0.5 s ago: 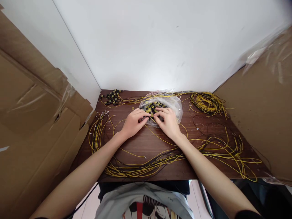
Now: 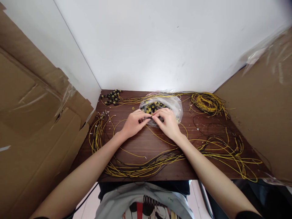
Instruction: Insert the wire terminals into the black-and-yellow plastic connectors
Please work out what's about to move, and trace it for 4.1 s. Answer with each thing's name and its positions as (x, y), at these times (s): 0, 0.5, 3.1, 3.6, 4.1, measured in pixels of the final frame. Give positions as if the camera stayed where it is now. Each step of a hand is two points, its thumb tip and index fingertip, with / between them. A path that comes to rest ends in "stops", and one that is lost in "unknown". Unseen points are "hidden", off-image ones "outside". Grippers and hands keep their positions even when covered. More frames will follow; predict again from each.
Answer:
small black connector housing: (149, 117) (150, 117) (144, 112) stops
left hand: (150, 120)/(152, 118) (148, 117)/(150, 117) (147, 112)/(146, 114) stops

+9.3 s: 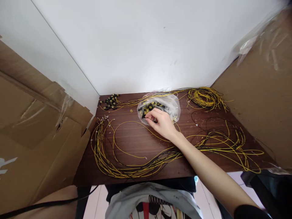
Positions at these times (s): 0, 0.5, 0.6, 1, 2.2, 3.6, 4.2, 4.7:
single yellow wire with metal terminal: (135, 122) (136, 121) (136, 121) (137, 121) (146, 128) stops
small black connector housing: (147, 117) (148, 113) (149, 113) (151, 111) (148, 116) stops
right hand: (148, 119)/(146, 119) (150, 116)/(148, 116) (150, 115)/(148, 115) (150, 112)/(148, 113) (149, 113)/(152, 115) (154, 111)/(153, 109) (150, 117)/(149, 117) (151, 114)/(151, 114)

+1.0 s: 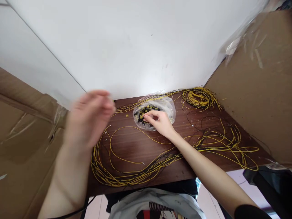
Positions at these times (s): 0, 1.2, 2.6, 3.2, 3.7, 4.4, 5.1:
single yellow wire with metal terminal: (132, 127) (142, 132) (144, 135) (145, 135) (144, 133) (144, 132) (144, 135)
small black connector housing: (145, 116) (143, 120) stops
right hand: (144, 117)/(143, 117) (144, 117)/(147, 119) (148, 115)/(148, 113) (145, 121)/(144, 121) (146, 118)/(146, 118) (146, 120)/(146, 121) (146, 121)/(146, 122)

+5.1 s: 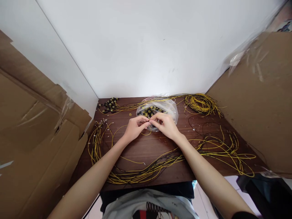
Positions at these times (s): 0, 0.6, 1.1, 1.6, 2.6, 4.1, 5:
single yellow wire with metal terminal: (147, 134) (148, 129) (152, 120) (151, 122) (153, 120) (152, 120) (153, 117)
right hand: (151, 120)/(150, 122) (150, 120)/(149, 122) (154, 116)/(154, 115) (152, 122)/(150, 122) (156, 117)/(155, 119) (154, 119)/(154, 120) (157, 115)/(157, 118)

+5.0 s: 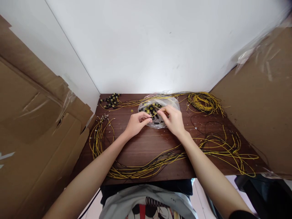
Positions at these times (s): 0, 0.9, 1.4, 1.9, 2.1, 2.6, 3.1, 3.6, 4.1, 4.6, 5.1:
single yellow wire with metal terminal: (155, 114) (155, 115) (158, 113) (163, 109) (169, 109) (174, 110) (180, 108) (183, 113) (182, 113) (183, 114) (184, 116)
right hand: (159, 112)/(159, 115) (158, 114)/(157, 115) (164, 108)/(163, 111) (173, 104)/(172, 104) (182, 101)/(180, 100) (181, 106)/(192, 94) (163, 114)/(160, 115) (153, 118)/(152, 119) (154, 117)/(153, 117) (155, 117)/(154, 118) (155, 118)/(155, 120)

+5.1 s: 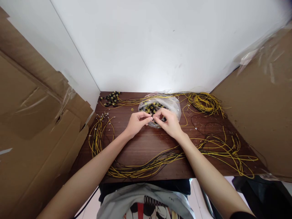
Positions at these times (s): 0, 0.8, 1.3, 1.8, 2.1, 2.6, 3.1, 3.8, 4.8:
small black-and-yellow connector plug: hidden hidden hidden hidden (158, 112) (157, 110) (154, 114) (153, 115) (152, 116)
right hand: (155, 117)/(155, 119) (155, 118)/(154, 116) (165, 113)/(161, 113) (163, 115)/(158, 116) (163, 113)/(158, 114) (158, 112)/(156, 112) (155, 115)/(155, 115) (154, 116)/(153, 115) (153, 116)/(153, 117)

